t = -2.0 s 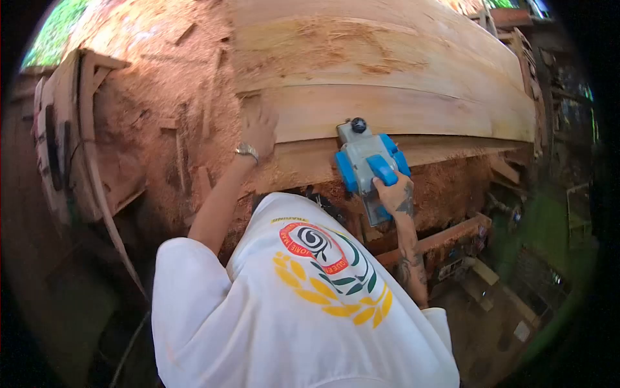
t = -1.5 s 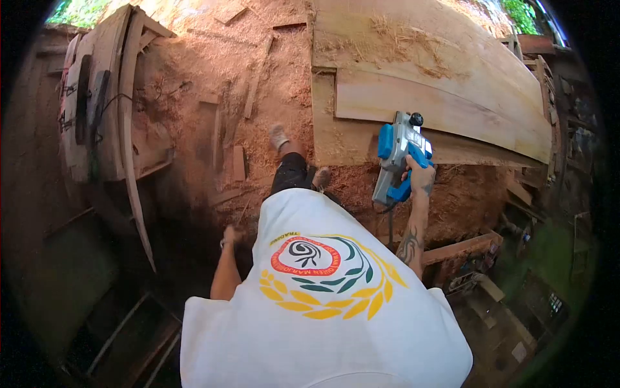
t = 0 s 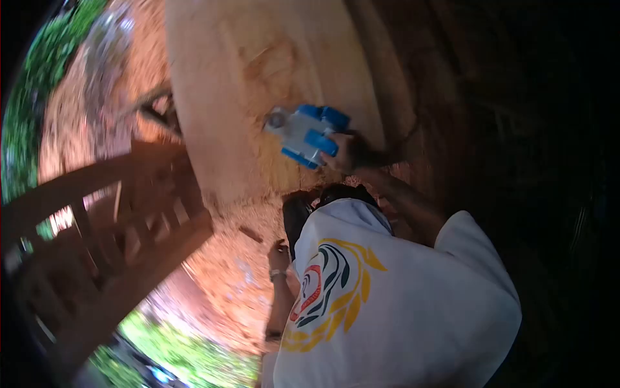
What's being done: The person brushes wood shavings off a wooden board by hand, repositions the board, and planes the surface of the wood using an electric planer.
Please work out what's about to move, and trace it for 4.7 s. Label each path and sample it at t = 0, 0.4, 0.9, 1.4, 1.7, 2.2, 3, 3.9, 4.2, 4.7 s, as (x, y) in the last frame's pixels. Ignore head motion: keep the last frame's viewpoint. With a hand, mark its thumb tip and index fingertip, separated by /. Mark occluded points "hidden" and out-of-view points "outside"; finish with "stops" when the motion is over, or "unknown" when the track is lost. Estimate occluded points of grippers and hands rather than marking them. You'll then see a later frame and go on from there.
blue and grey electric planer: (308, 134) (310, 134) (312, 131) (312, 133) (311, 131) (350, 114) (312, 134) (308, 138) (302, 138) (271, 173)
left hand: (286, 244)/(285, 240) (277, 123)/(279, 119) (296, 115)/(309, 120) (295, 108)/(300, 113) (298, 113)/(301, 117) (306, 69)/(312, 74) (298, 125)/(315, 117) (268, 109)/(267, 90) (227, 156)/(222, 140) (213, 133)/(202, 121)
right hand: (324, 155)/(329, 141) (323, 156)/(329, 142) (326, 159)/(331, 143) (322, 158)/(332, 139) (327, 157)/(334, 143) (361, 135)/(366, 128) (488, 145)/(477, 151) (357, 178)/(369, 161) (333, 165)/(335, 145) (274, 199)/(283, 196)

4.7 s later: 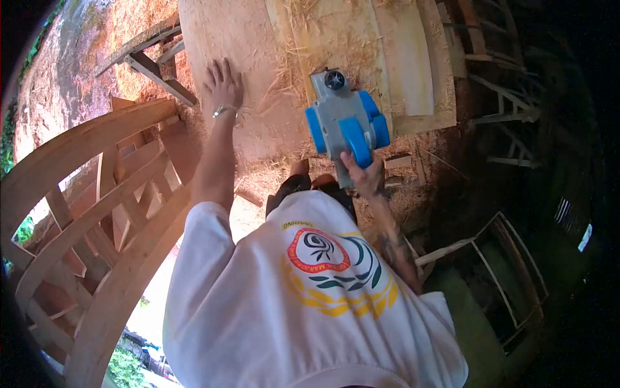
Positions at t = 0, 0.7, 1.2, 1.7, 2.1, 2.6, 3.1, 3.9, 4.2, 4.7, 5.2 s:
blue and grey electric planer: (346, 124) (324, 161) (311, 85) outside (304, 53) (317, 153) (300, 78) outside outside (335, 160) (313, 41)
right hand: (343, 157)/(347, 153) (318, 197)/(322, 196) (308, 111)/(312, 114) outside/(298, 8) (304, 67)/(310, 68) (313, 195)/(318, 196) (302, 105)/(306, 106) outside outside/(298, 1) (333, 202)/(339, 203) (317, 59)/(324, 60)

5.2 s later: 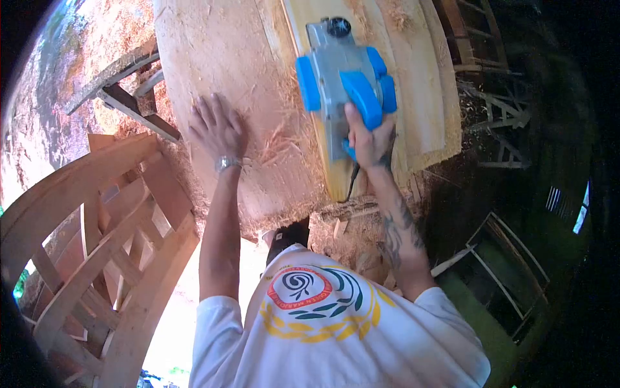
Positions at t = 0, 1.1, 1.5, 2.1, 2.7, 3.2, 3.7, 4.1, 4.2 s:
blue and grey electric planer: (345, 84) (347, 194) (344, 199) (318, 73) outside outside (374, 229) (369, 200) (366, 170)
right hand: (347, 107)/(352, 106) (344, 237)/(351, 232) (338, 247)/(343, 247) (318, 92)/(326, 105) outside outside (374, 265)/(376, 261) (365, 242)/(368, 243) (364, 211)/(367, 215)

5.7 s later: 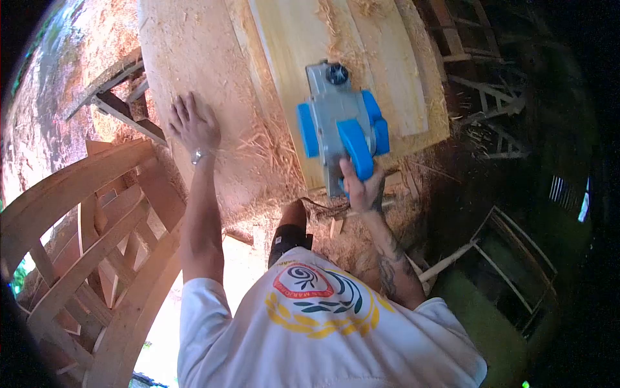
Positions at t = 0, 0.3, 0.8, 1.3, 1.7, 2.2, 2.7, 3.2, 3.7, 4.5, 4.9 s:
blue and grey electric planer: (341, 124) (308, 18) outside (307, 38) (338, 213) (305, 82) outside outside (363, 99) (501, 124) (492, 121)
right hand: (343, 161)/(348, 166) (304, 21)/(315, 40) outside (301, 56)/(308, 64) (336, 259)/(342, 256) (300, 109)/(305, 109) outside outside (376, 139)/(376, 129) (513, 144)/(510, 138) (508, 147)/(505, 135)

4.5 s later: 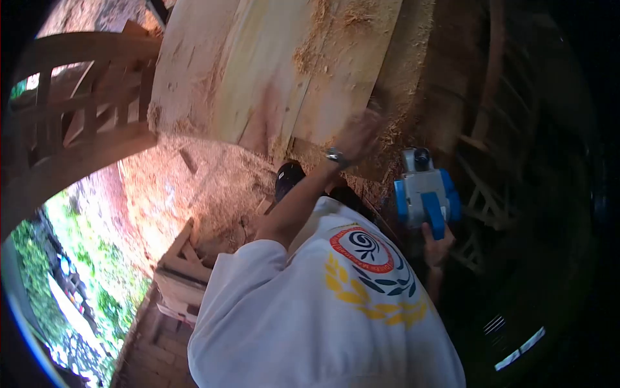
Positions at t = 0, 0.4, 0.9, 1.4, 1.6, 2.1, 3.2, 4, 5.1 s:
blue and grey electric planer: (425, 194) (423, 189) (365, 162) (313, 140) (274, 127) (211, 105) (235, 142) (365, 155) (238, 94)
long yellowish wooden board with reddish knot: (273, 48) (273, 48) (271, 84) (260, 70) (247, 61) (247, 61) (247, 61) (262, 74) (248, 51)
left hand: (374, 141)/(372, 114) (285, 102)/(280, 80) (225, 98)/(210, 100) (220, 100)/(207, 98) (211, 106)/(204, 99) (183, 147)/(189, 140) (235, 192)/(246, 191) (212, 122)/(207, 126) (209, 124)/(211, 123)
right hand: (425, 222)/(429, 217) (424, 226)/(432, 214) (383, 197)/(389, 187) (336, 177)/(344, 168) (294, 160)/(302, 151) (223, 132)/(230, 121) (251, 175)/(258, 166) (384, 187)/(391, 181) (251, 117)/(259, 107)

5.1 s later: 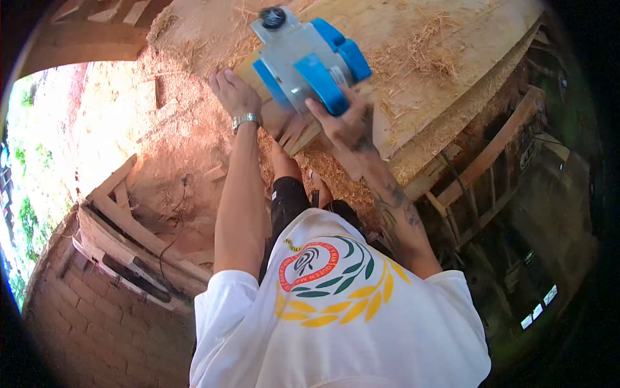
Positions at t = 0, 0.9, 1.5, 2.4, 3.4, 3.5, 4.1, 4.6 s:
blue and grey electric planer: (308, 64) (385, 172) (344, 86) (405, 174) (331, 17) (329, 10) (411, 166) (386, 62)
long yellowish wooden board with reddish knot: (349, 24) (343, 59) (324, 53) (328, 80) (328, 57) (332, 60) (355, 53) (339, 39)
left hand: (229, 71)/(229, 70) (230, 70)/(228, 70) (229, 70)/(227, 70) (230, 69)/(226, 69) (230, 69)/(227, 70) (231, 70)/(227, 70) (293, 50)/(269, 36) (294, 47)/(271, 35)
right hand: (309, 101)/(320, 94) (390, 212)/(395, 207) (352, 121)/(361, 124) (411, 213)/(416, 210) (334, 33)/(343, 32) (329, 26)/(339, 23) (413, 205)/(418, 201) (392, 96)/(398, 96)

